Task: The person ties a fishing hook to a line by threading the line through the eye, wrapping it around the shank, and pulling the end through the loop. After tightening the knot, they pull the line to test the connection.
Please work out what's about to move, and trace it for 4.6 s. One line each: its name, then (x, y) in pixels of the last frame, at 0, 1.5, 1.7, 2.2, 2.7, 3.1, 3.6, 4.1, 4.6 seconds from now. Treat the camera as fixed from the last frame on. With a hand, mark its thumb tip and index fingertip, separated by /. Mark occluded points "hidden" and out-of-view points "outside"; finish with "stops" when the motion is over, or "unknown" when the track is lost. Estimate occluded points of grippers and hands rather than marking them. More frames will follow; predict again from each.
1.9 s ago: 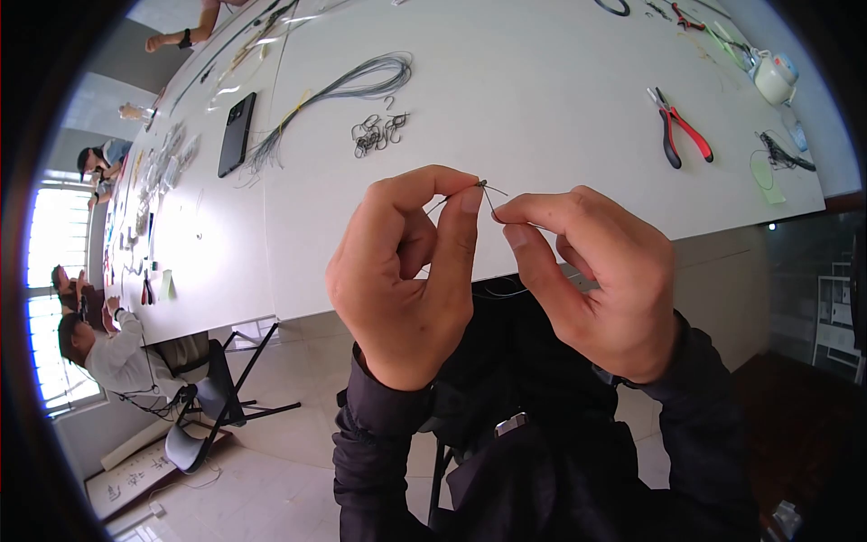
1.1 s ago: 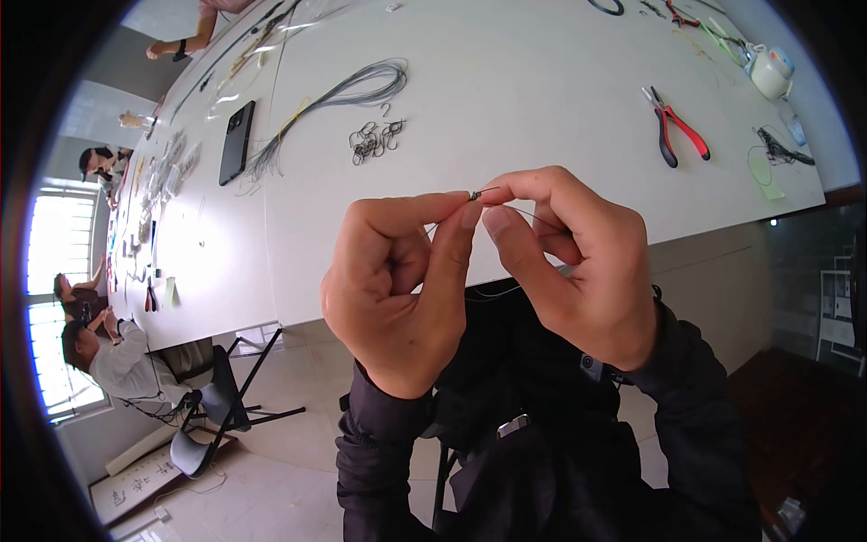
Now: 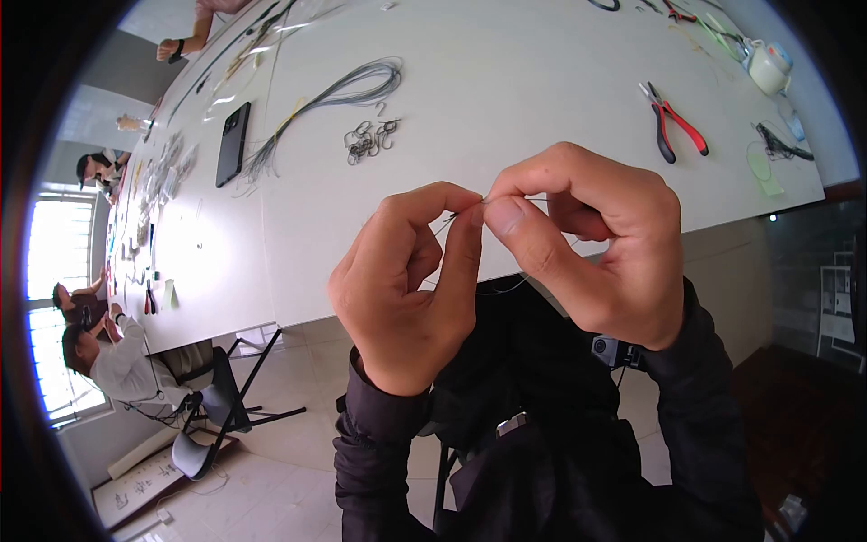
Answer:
small dark metal fishing hook: (484, 202) (475, 202) (482, 199) (483, 200) (449, 186) (439, 183) (455, 198) (454, 195) (466, 199)
thin gray fishing line: (536, 199) (524, 183) (445, 222) (494, 207) (473, 179) (455, 197) (480, 174) (485, 183) (486, 188)
left hand: (464, 213)/(457, 208) (465, 211)/(448, 200) (468, 211)/(454, 199) (472, 207)/(457, 205) (434, 195)/(427, 212) (428, 180)/(418, 206) (437, 205)/(427, 218) (436, 201)/(426, 208) (447, 202)/(441, 215)
right hand: (508, 214)/(506, 209) (497, 211)/(496, 204) (503, 197)/(500, 204) (500, 187)/(497, 199) (492, 190)/(488, 185) (480, 227)/(480, 219) (505, 173)/(503, 169) (516, 181)/(514, 186) (519, 170)/(504, 184)

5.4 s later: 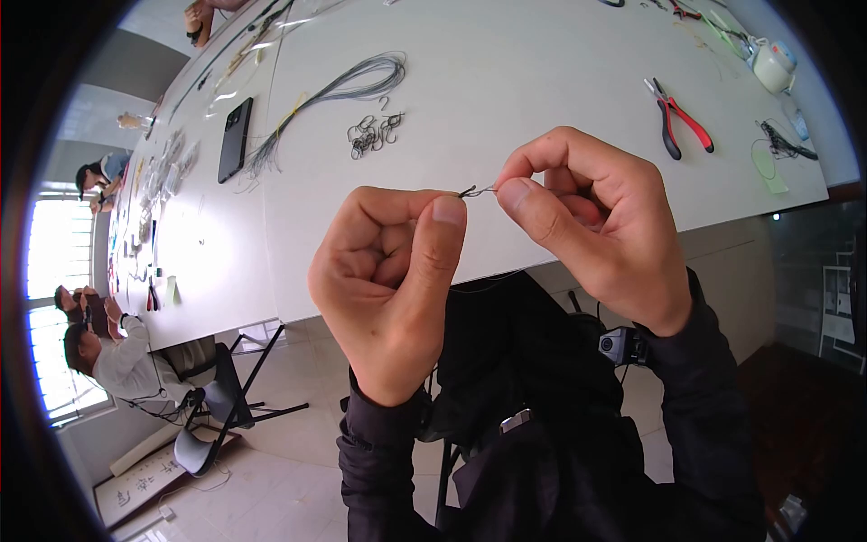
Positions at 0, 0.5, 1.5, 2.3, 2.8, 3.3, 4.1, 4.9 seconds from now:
small dark metal fishing hook: (465, 192) (467, 193) (480, 200) (468, 193) (431, 173) (450, 181) (487, 209) (482, 193)
thin gray fishing line: (485, 190) (485, 199) (552, 197) (484, 194) (475, 196) (474, 183) (477, 171) (486, 171)
left hand: (445, 199)/(435, 214) (441, 199)/(434, 209) (454, 204)/(446, 217) (442, 196)/(445, 207) (408, 185)/(430, 193) (429, 186)/(440, 200) (466, 192)/(473, 204) (463, 194)/(460, 207)
right hand: (516, 197)/(515, 198) (510, 210)/(509, 201) (508, 210)/(519, 200) (514, 200)/(512, 196) (522, 199)/(520, 198) (516, 161)/(508, 175) (499, 176)/(500, 186) (509, 175)/(505, 185)

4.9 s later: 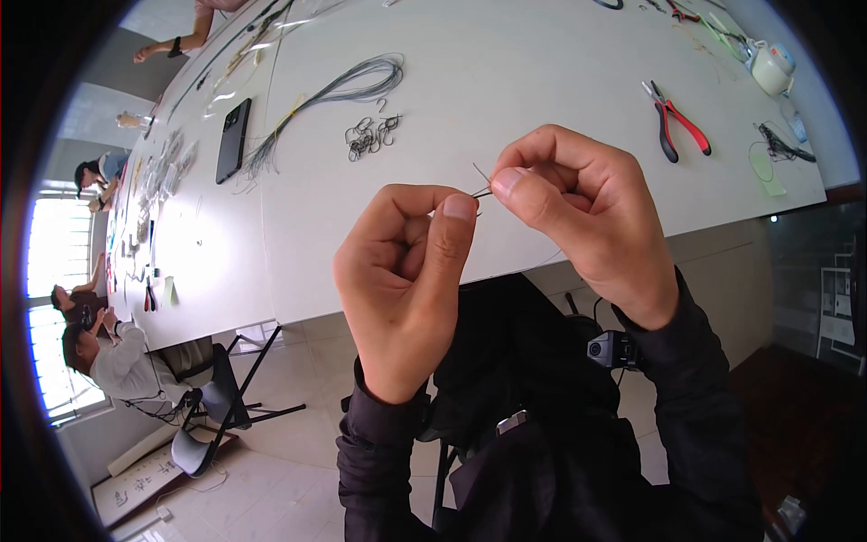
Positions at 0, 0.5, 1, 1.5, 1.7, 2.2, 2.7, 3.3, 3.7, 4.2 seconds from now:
small dark metal fishing hook: (478, 196) (467, 190) (458, 186) (458, 183) (461, 182) (458, 180) (454, 179) (464, 178) (461, 176) (473, 199)
thin gray fishing line: (482, 175) (478, 208) (474, 198) (479, 193) (479, 173) (492, 227) (486, 178) (469, 166) (474, 167) (523, 185)
left hand: (459, 197)/(457, 211) (448, 194)/(447, 206) (440, 184)/(440, 204) (437, 189)/(439, 206) (444, 189)/(445, 204) (438, 185)/(445, 205) (430, 185)/(438, 200) (444, 185)/(449, 196) (445, 185)/(451, 191) (460, 209)/(453, 205)
right hand: (505, 178)/(501, 189) (499, 205)/(497, 222) (501, 202)/(504, 207) (507, 197)/(506, 201) (501, 189)/(490, 197) (508, 199)/(491, 220) (513, 165)/(504, 175) (490, 182)/(498, 176) (493, 185)/(506, 175) (498, 195)/(501, 190)

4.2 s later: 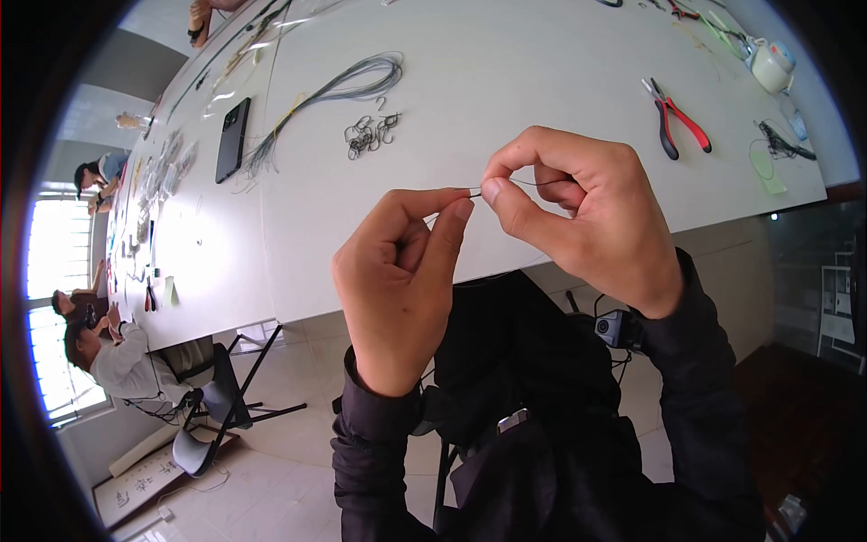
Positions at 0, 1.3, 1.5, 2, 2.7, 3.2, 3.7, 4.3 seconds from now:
thin gray fishing line: (523, 182) (497, 193) (492, 197) (510, 194) (539, 211) (534, 206) (529, 192) (487, 192)
left hand: (459, 207)/(453, 202) (466, 213)/(461, 215) (463, 209)/(459, 215) (460, 206)/(457, 216) (462, 211)/(458, 216) (479, 209)/(475, 199) (473, 210)/(465, 217) (469, 208)/(465, 216)
right hand: (498, 192)/(500, 187) (519, 203)/(515, 183) (517, 207)/(505, 178) (513, 234)/(496, 176) (498, 210)/(496, 194) (501, 205)/(509, 190) stops

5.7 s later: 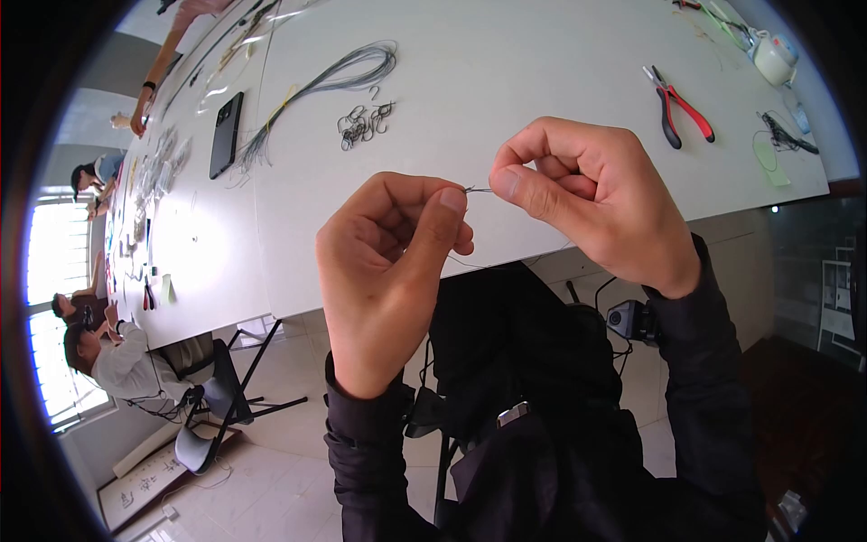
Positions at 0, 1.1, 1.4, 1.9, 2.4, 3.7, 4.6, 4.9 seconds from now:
small dark metal fishing hook: (471, 190) (438, 173) (433, 171) (447, 179) (479, 188) (458, 181) (451, 188) (443, 183)
thin gray fishing line: (485, 190) (446, 185) (446, 173) (452, 186) (492, 193) (464, 183) (457, 188) (485, 178)
left hand: (459, 190)/(456, 201) (418, 178)/(428, 180) (420, 176)/(424, 187) (436, 188)/(432, 191) (460, 195)/(454, 194) (445, 184)/(437, 183) (435, 190)/(426, 187) (427, 184)/(422, 182)
right hand: (503, 182)/(506, 185) (469, 197)/(461, 183) (465, 206)/(456, 190) (479, 193)/(473, 186) (490, 171)/(488, 177) (480, 179)/(476, 189) (474, 187)/(467, 197) (482, 191)/(469, 194)

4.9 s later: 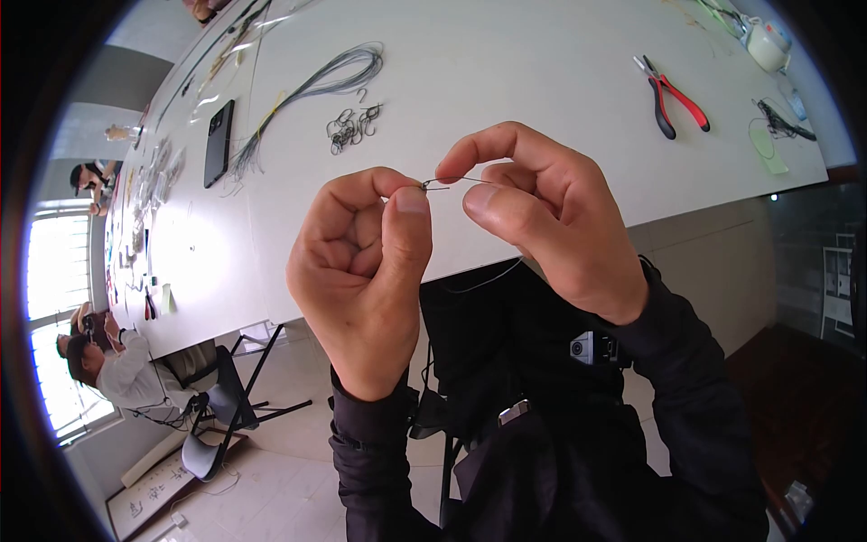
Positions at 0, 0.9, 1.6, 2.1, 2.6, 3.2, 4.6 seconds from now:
small dark metal fishing hook: (425, 186) (446, 196) (448, 194) (446, 193) (438, 188) hidden (440, 180)
thin gray fishing line: (467, 179) (466, 184) (469, 183) (468, 183) (457, 195) (465, 196) (449, 186)
left hand: (408, 188)/(404, 185) (425, 198)/(420, 198) (429, 196)/(424, 196) (428, 193)/(426, 198) (418, 188)/(417, 197) unknown
right hand: (463, 192)/(452, 195) (461, 192)/(458, 196) (465, 191)/(465, 194) (466, 194)/(465, 194) (482, 203)/(484, 191) (471, 178)/(461, 190) (478, 214)/(470, 203)

